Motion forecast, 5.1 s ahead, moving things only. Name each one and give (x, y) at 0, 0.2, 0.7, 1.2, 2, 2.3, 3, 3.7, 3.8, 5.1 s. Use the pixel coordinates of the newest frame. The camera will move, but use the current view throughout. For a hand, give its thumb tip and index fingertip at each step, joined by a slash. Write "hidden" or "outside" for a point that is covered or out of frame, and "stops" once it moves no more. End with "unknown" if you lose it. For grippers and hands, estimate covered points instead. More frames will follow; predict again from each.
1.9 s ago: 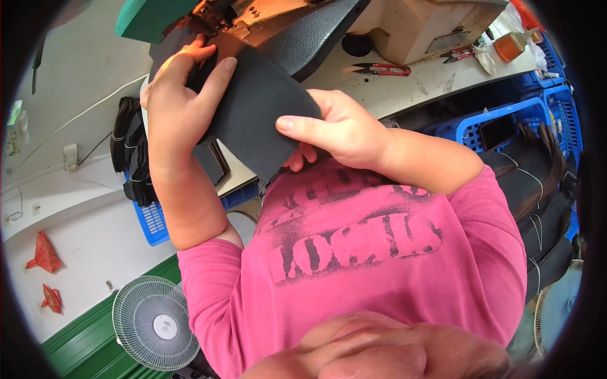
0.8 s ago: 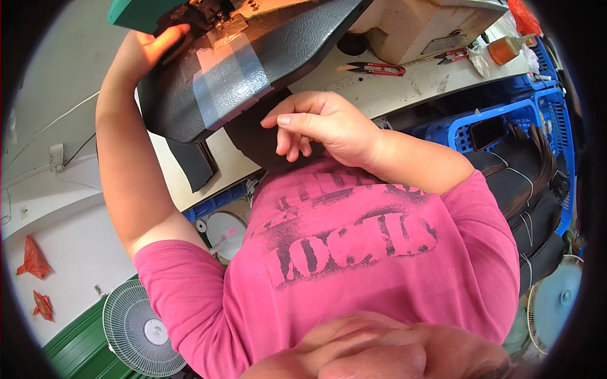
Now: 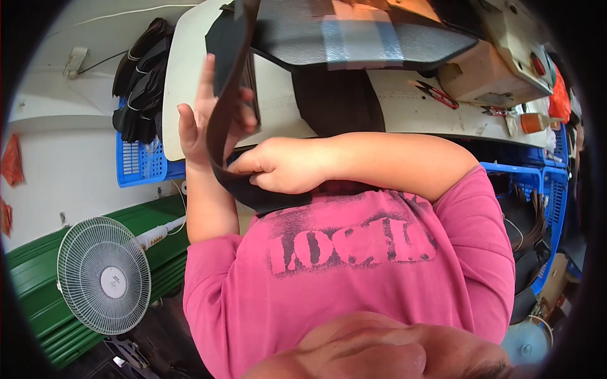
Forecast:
black leather panel: (223, 118) (220, 116) (232, 76) (274, 90) stops
black leather panel: (339, 99) (339, 99) (339, 99) (339, 99) (333, 96) (299, 84) (204, 120) (343, 106) (344, 106) (361, 86)
left hand: (181, 101)/(214, 58) (181, 51)/(176, 32) (226, 31)/(217, 27) (293, 108)/(296, 94) (330, 125)/(329, 115) (268, 63)/(278, 62) unknown
right hand: (254, 180)/(233, 176) (243, 147)/(227, 119) (250, 125)/(246, 106) (348, 132)/(342, 118) (356, 114)/(356, 109) (342, 102)/(339, 74) (311, 195)/(267, 113) (396, 125)/(356, 120) (396, 124)/(357, 120) (410, 126)/(387, 132)

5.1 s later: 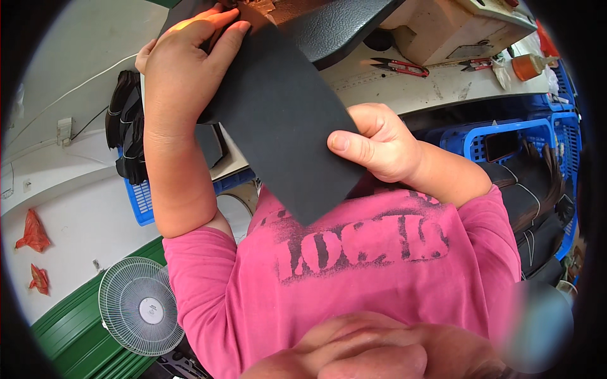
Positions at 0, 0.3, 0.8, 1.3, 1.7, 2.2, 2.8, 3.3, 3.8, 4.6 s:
black leather panel: (273, 109) (261, 84) (233, 44) (208, 34) (179, 26) (170, 204) (183, 117) (187, 119) (208, 151) (208, 151)
black leather panel: (269, 115) (269, 115) (269, 115) (269, 115) (269, 115) (269, 115) (269, 115) (269, 115) (269, 115) (247, 101)
left hand: (243, 27)/(229, 13) (241, 30)/(220, 20) (249, 49)/(226, 14) (228, 4)/outside (195, 25)/(197, 12) (151, 169)/(177, 138) (180, 73)/(171, 64) (185, 72)/(177, 66) (221, 148)/(213, 135) (234, 107)/(235, 98)
right hand: (330, 139)/(312, 150) (317, 108)/(302, 130) (293, 83)/(269, 108) (303, 90)/(282, 109) (304, 104)/(281, 119) (210, 209)/(195, 203) (213, 143)/(209, 117) (209, 143)/(216, 119) (321, 140)/(307, 125) (293, 120)/(286, 107)

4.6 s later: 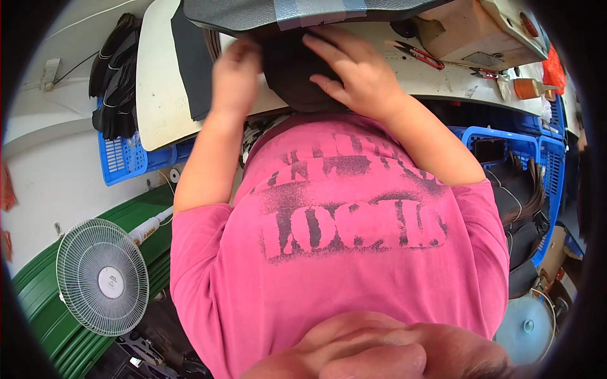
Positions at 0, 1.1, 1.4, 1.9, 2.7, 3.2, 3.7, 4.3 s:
black leather panel: (270, 45) (278, 73) (317, 58) (324, 61) (339, 35) (326, 0) outside outside
left hand: (252, 51)/(254, 44) outside outside outside outside outside outside outside
right hand: (318, 72)/(314, 57) (305, 127)/(267, 121) (358, 99)/(308, 83) (364, 145)/(325, 133) (392, 101)/(362, 103) (357, 33)/(339, 55) (354, 28)/(323, 45) (353, 42)/(325, 56)

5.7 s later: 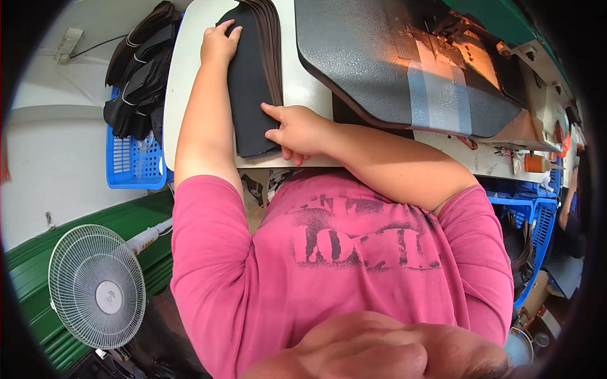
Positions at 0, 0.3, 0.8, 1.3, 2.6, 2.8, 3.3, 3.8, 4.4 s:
black leather panel: (249, 83) (252, 91) (325, 138) stops
black leather panel: (365, 120) (365, 120) (365, 120) (369, 123) (429, 181) (442, 183) (446, 179) (456, 166) (461, 138)
left hand: (240, 27)/(228, 20) (241, 43)/(223, 32) (359, 167)/(368, 151) (344, 117)/(344, 110) (421, 55)/(423, 32) (440, 75)/(433, 46) (437, 74)/(430, 42) (427, 63)/(423, 34) (425, 66)/(422, 37)
right hand: (269, 133)/(263, 108) (303, 155)/(287, 144) (397, 168)/(398, 154) (388, 145)/(390, 125) (444, 202)/(412, 183) (441, 212)/(410, 188) (431, 223)/(403, 214) (447, 220)/(425, 212) (454, 181)/(430, 181)

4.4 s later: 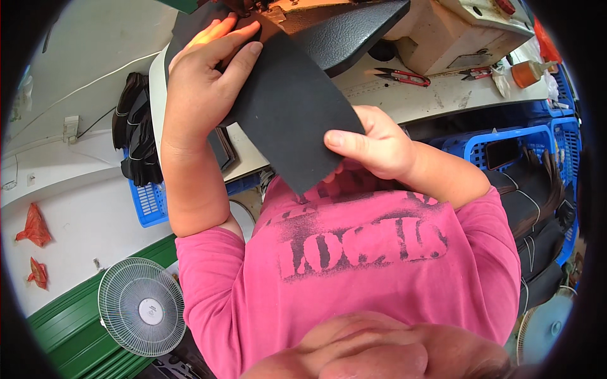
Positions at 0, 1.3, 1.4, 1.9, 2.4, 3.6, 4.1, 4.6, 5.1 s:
black leather panel: (280, 95) (210, 26) (204, 32) (195, 162) (191, 131) (199, 133) stops
black leather panel: hidden (276, 118) (276, 118) (276, 118) (276, 118) (276, 118) (276, 118) (283, 116) (138, 150)
left hand: (257, 49)/(249, 26) (222, 2)/(216, 1) (217, 12)/(211, 13) (165, 179)/(173, 143) (160, 93)/(152, 82) (300, 151)/(298, 134) (293, 147)/(293, 138) (282, 133)/(279, 126) (79, 184)/(75, 180)
right hand: (328, 136)/(310, 148) (311, 107)/(292, 119) (309, 111)/(291, 123) (223, 186)/(202, 178) (208, 153)/(199, 114) (334, 141)/(324, 126) (325, 140)/(314, 125) (313, 122)/(315, 115) (304, 136)/(299, 118)

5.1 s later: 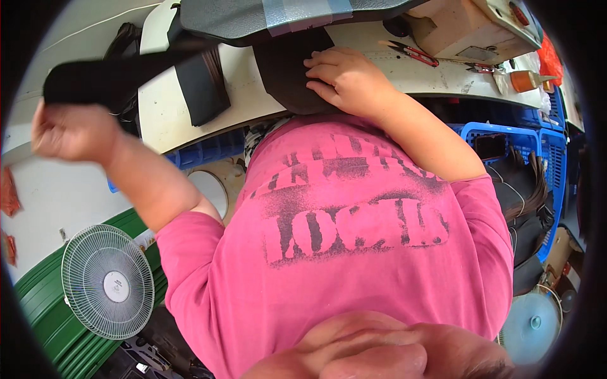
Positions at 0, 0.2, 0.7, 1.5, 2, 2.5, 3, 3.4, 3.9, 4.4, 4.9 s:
black leather panel: (128, 74) (137, 135) (293, 64) (308, 56) (324, 59) (328, 61) (347, 57) (343, 39) outside outside outside
right hand: (313, 87)/(311, 69) (296, 133)/(266, 71) (311, 90)/(278, 89) (349, 88)/(306, 70) (355, 125)/(310, 107) (352, 139)/(315, 132) (373, 137)/(344, 136) (376, 117)/(347, 120) (358, 55)/(335, 79) (343, 56)/(310, 65) (344, 72)/(315, 74)

